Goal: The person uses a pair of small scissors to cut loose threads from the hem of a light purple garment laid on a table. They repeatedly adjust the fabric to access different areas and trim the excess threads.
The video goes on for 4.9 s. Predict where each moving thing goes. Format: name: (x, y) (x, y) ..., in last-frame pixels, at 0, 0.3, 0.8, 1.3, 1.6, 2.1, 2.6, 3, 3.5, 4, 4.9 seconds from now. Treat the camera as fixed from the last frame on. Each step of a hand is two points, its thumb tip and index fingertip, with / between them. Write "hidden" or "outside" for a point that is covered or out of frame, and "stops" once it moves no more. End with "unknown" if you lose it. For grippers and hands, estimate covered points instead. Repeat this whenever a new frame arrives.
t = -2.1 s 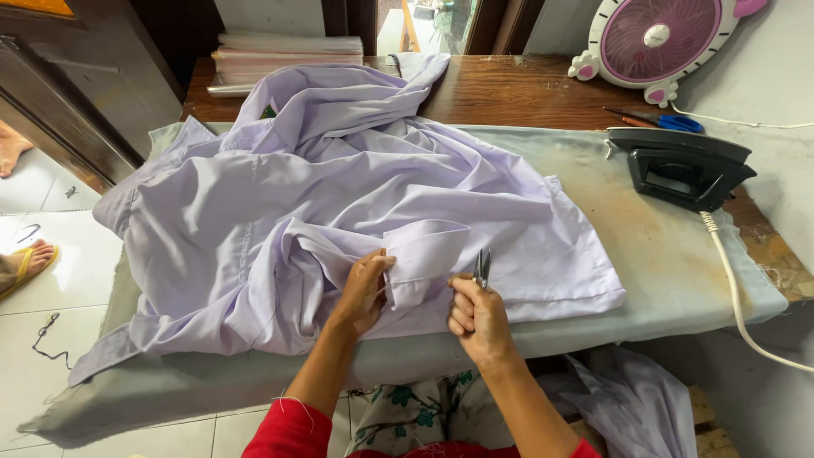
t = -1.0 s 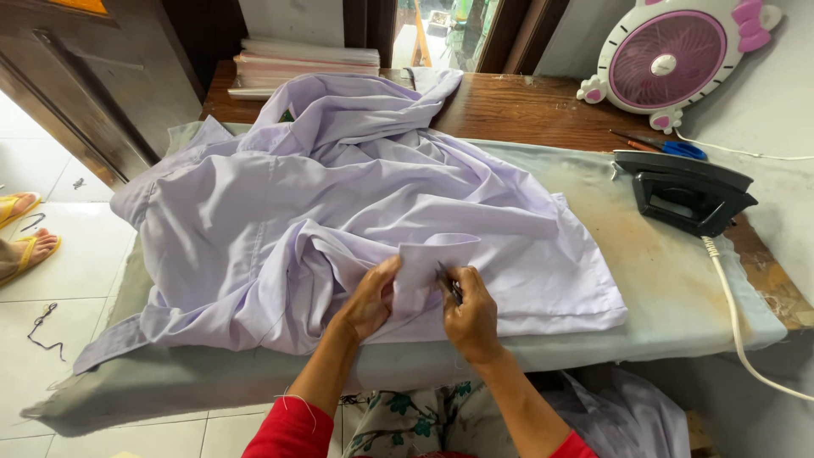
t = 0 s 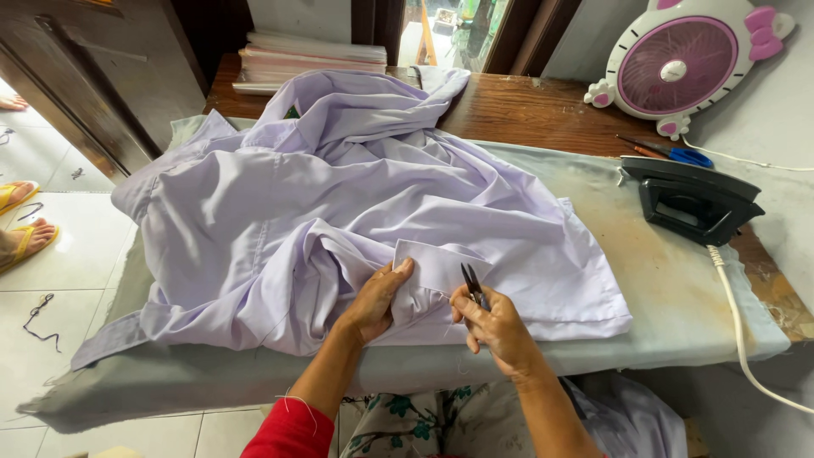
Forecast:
light purple shirt: (360, 207) (358, 208) (363, 209) (362, 207) (362, 208) (361, 214) (350, 210) (346, 220) (346, 221) (348, 217) (368, 205)
small black thread scissors: (474, 288) (480, 292) (462, 296) (459, 298) (458, 297) (448, 309) (470, 286) (467, 285) (466, 285) (465, 285) (451, 340)
left hand: (413, 261)/(423, 261) (396, 249)/(415, 255) (397, 250)/(419, 254) (401, 251)/(422, 258) (403, 252)/(423, 261) (414, 263)/(426, 260) (426, 286)/(427, 271) (424, 287)/(425, 273) (422, 290)/(423, 275) (422, 285)/(424, 271) (424, 268)/(424, 259)
right hand: (455, 296)/(450, 302) (476, 298)/(469, 295) (461, 300)/(465, 293) (457, 301)/(461, 298) (455, 302)/(459, 298) (441, 310)/(456, 297) (451, 294)/(448, 297) (449, 293)/(447, 298) (448, 291)/(446, 298) (446, 292)/(443, 296) (439, 342)/(437, 345)

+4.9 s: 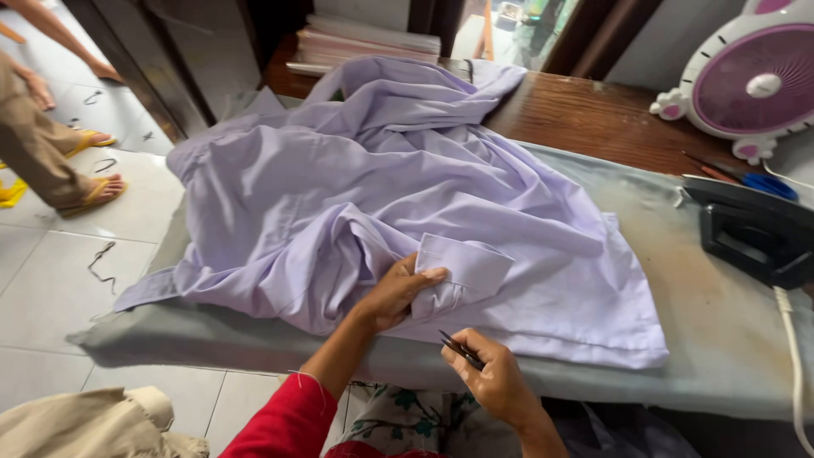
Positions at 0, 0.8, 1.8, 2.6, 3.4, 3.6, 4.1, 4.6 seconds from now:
light purple shirt: (397, 201) (394, 203) (393, 204) (394, 203) (380, 203) (382, 203) (378, 204) (388, 200)
small black thread scissors: (463, 351) (481, 314) (479, 305) (499, 357) (428, 401) (423, 394) (475, 397) (466, 353)
left hand: (445, 274)/(447, 264) (445, 275)/(447, 266) (437, 262)/(446, 260) (421, 251)/(439, 253) (417, 247)/(437, 252) (417, 248)/(437, 255) (417, 248)/(437, 254) (439, 281)/(434, 295)
right hand: (450, 351)/(448, 354) (474, 318)/(485, 309) (456, 305)/(464, 292) (476, 351)/(472, 381) (415, 398)/(420, 381) (415, 391)/(414, 382) (463, 383)/(461, 377) (443, 339)/(446, 331)

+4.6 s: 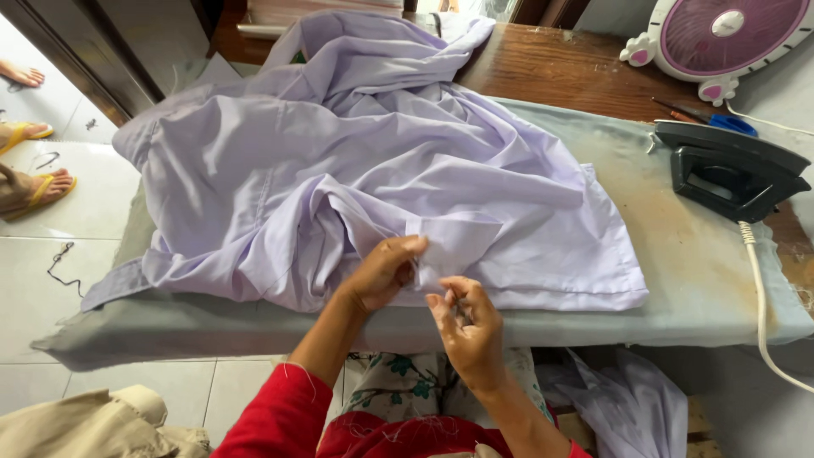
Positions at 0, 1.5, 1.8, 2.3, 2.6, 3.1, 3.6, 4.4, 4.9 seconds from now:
light purple shirt: (366, 163) (353, 173) (355, 177) (376, 162) (370, 159) stops
small black thread scissors: (460, 309) (461, 285) (462, 284) (478, 267) (468, 286) (471, 295) (468, 298) (470, 303) (456, 292)
left hand: (427, 242)/(423, 256) (432, 296)/(457, 263) (431, 303)/(458, 267) (442, 289)/(455, 254) (440, 288)/(453, 255) (438, 286)/(455, 259) (442, 292)/(459, 262) (442, 301)/(464, 273) (433, 286)/(463, 268)
right hand: (436, 298)/(439, 290) (447, 283)/(442, 272) (445, 280)/(445, 275) (454, 266)/(453, 274) (444, 277)/(448, 271) (452, 300)/(453, 309) (458, 305)/(465, 299) (463, 307)/(469, 299) (450, 297)/(443, 286)

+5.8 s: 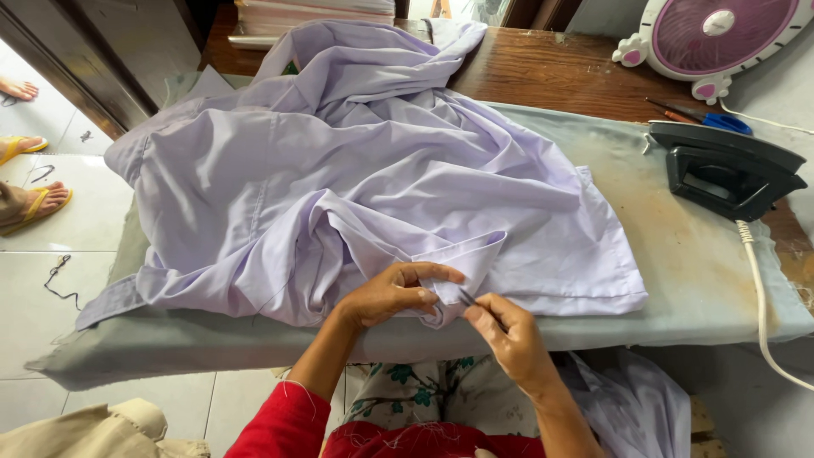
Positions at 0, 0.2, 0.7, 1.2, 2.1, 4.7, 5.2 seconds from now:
light purple shirt: (361, 170) (359, 170) (355, 171) (354, 174) (357, 171) (392, 181) (392, 181)
small black thread scissors: (478, 307) (478, 322) (485, 310) (477, 299) (472, 329) (586, 322) (567, 337)
left hand: (436, 299)/(463, 281) (436, 301)/(464, 285) (439, 301)/(464, 282) (441, 305)/(463, 283) (447, 303)/(460, 297) unknown
right hand: (472, 309)/(466, 324) (468, 324)/(479, 343) (451, 322)/(462, 306) (458, 299)/(460, 310) (464, 330)/(473, 320) (570, 309)/(549, 306) (544, 329)/(530, 327)

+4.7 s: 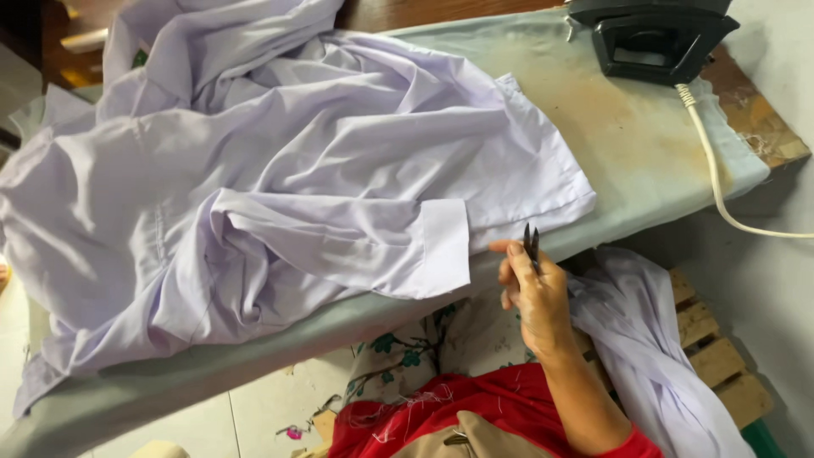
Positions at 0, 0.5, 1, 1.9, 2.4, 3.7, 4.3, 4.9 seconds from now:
light purple shirt: (273, 168) (273, 168) (273, 168) (256, 179) (255, 180) (251, 176) (263, 169) (261, 168)
small black thread scissors: (532, 248) (517, 269) (479, 297) (469, 308) (453, 314) (503, 282) (456, 270) (363, 293)
right hand: (512, 241)/(493, 243) (492, 268)/(481, 270) (451, 303)/(445, 317) (473, 314)/(456, 290) (462, 324)/(445, 303) (478, 282)/(477, 304) (435, 271)/(425, 256) (365, 302)/(358, 288)

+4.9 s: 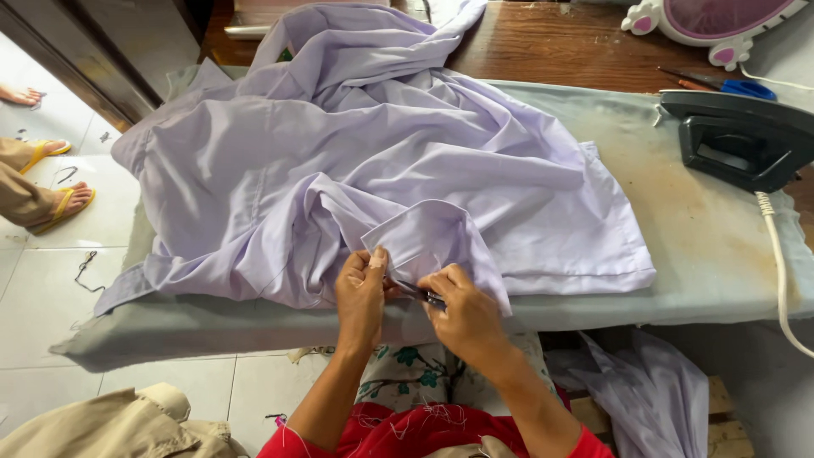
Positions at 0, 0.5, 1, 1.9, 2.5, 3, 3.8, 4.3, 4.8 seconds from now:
small black thread scissors: (422, 294) (467, 282) (473, 277) (456, 298) (454, 300) (473, 286) (524, 298) (517, 322) (508, 338)
left hand: (378, 253)/(384, 259) (398, 272)/(393, 254) (435, 303)/(442, 283) (425, 285)/(427, 283) (426, 281)/(426, 288) (382, 330)/(385, 348) (464, 300)/(460, 295) (460, 317)/(460, 322) (454, 326)/(451, 324)
right hand: (421, 303)/(420, 288) (444, 290)/(446, 294) (441, 285)/(444, 289) (452, 309)/(458, 292) (449, 306)/(453, 297) (464, 295)/(455, 292) (505, 294)/(520, 250) (515, 328)/(509, 318) (500, 346)/(503, 320)

